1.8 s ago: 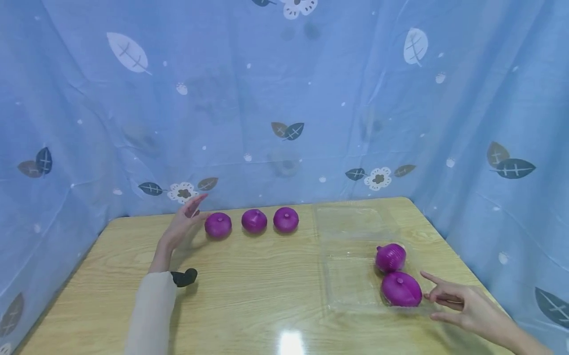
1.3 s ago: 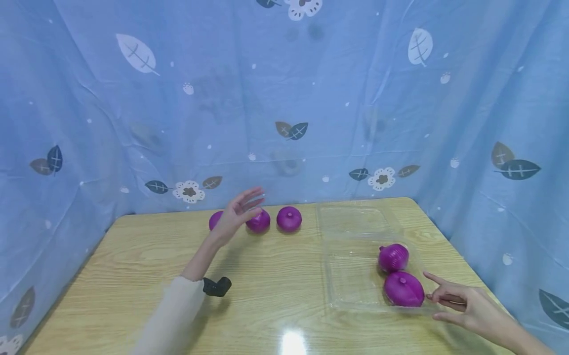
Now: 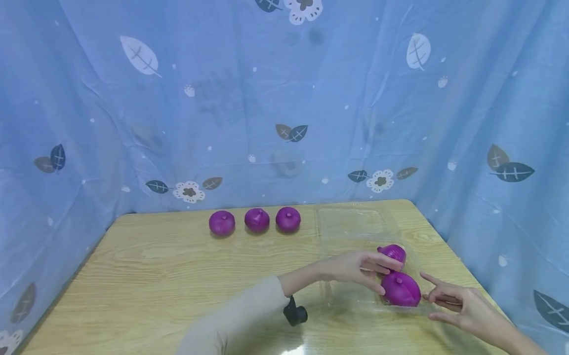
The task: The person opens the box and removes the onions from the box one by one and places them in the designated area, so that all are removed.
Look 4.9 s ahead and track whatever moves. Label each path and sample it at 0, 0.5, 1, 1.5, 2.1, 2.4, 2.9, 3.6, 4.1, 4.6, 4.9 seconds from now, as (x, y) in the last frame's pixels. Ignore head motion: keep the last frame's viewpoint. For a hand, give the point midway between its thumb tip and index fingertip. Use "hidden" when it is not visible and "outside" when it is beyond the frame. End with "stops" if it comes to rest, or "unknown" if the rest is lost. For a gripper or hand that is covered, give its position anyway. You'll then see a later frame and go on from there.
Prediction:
purple onion: (392, 257) (391, 258) (391, 259) (388, 260) (386, 261) (380, 262) (369, 269) (369, 270) (369, 269) (358, 250) (338, 248)
left hand: (396, 277) (401, 254) (411, 249) (401, 230) (414, 236) (403, 241) (396, 242) (379, 259) (378, 275) (369, 256) (354, 251)

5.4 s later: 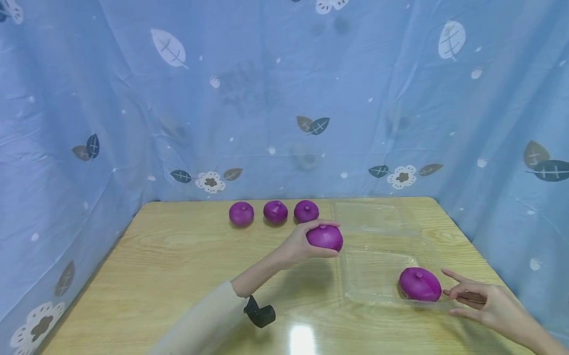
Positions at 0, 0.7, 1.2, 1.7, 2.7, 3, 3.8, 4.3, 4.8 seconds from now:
purple onion: (325, 239) (302, 270) (304, 264) (303, 249) (303, 246) (304, 247) stops
left hand: (341, 241) (315, 272) (317, 266) (314, 249) (313, 250) (313, 250) (308, 247) (309, 248) (303, 243)

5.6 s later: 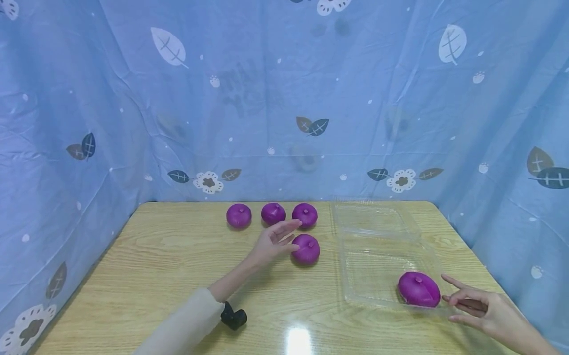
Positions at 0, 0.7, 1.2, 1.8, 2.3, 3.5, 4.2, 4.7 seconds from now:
purple onion: (419, 290) (419, 290) (419, 290) (419, 290) (419, 290) (397, 270) (370, 265) (348, 258)
left hand: (300, 236) (386, 271) (412, 273) (424, 274) (426, 280) (416, 271) (387, 265) (363, 257)

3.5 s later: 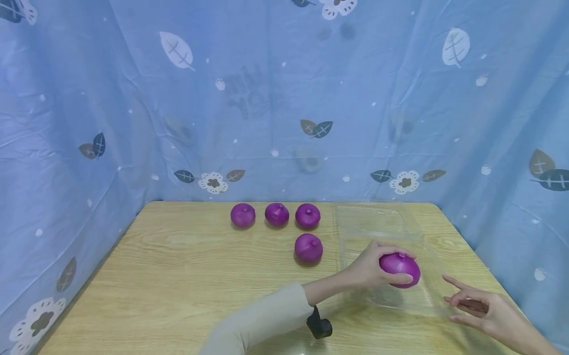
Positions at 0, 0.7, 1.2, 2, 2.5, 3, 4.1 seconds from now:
purple onion: (399, 270) (372, 265) (351, 258) (307, 268) (282, 271) (273, 251) (272, 246)
left hand: (418, 272) (389, 264) (365, 256) (320, 269) (292, 274) (283, 253) (279, 249)

